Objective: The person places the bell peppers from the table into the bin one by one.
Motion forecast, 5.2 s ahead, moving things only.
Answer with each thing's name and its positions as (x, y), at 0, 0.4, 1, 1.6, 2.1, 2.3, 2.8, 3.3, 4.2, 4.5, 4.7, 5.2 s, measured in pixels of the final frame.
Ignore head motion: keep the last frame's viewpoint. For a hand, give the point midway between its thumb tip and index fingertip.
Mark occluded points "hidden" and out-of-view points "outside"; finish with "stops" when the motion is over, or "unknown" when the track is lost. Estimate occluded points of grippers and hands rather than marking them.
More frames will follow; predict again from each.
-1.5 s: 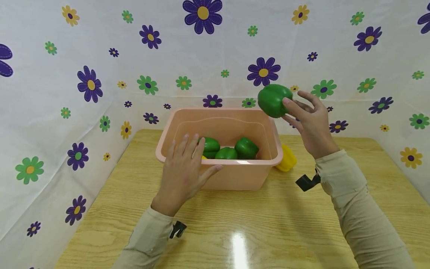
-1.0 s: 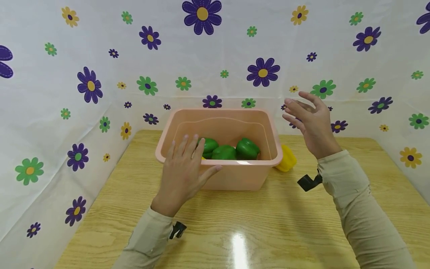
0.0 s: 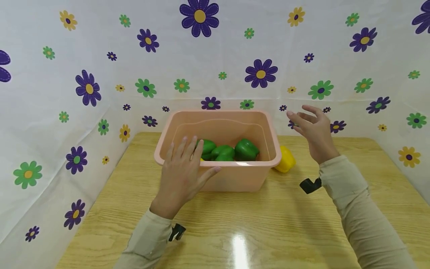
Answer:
yellow bell pepper: (286, 159) (286, 159) (286, 159) (284, 159) (284, 159) (284, 159) (284, 159) (288, 155) (296, 128) (294, 119) (290, 116) (280, 114)
right hand: (284, 110) (282, 127) (276, 143) (275, 150) (275, 152) (274, 153) (274, 154) (278, 151) (287, 125) (284, 117) (281, 114) (272, 112)

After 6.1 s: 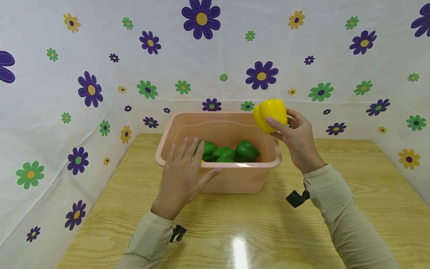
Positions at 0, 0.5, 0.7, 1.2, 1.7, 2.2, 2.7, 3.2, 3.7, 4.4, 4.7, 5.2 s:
yellow bell pepper: (271, 116) (269, 115) (268, 114) (267, 113) (243, 133) (237, 152) stops
pink plastic bin: (219, 152) (219, 152) (219, 152) (219, 152) (219, 152) (219, 152) (219, 152) (219, 152) (224, 152) (258, 152) stops
right hand: (263, 114) (262, 113) (262, 113) (261, 112) (262, 111) (264, 111) (273, 108) (271, 123) (263, 135) (297, 135) (299, 130) (283, 144)

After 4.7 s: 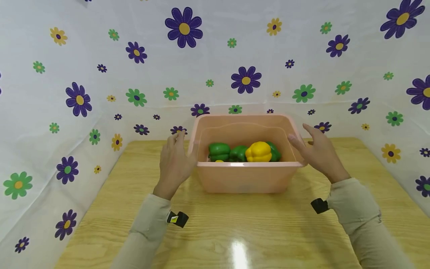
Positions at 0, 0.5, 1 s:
left hand: (190, 136) (210, 150) (212, 151)
right hand: (283, 131) (268, 144) (270, 148)

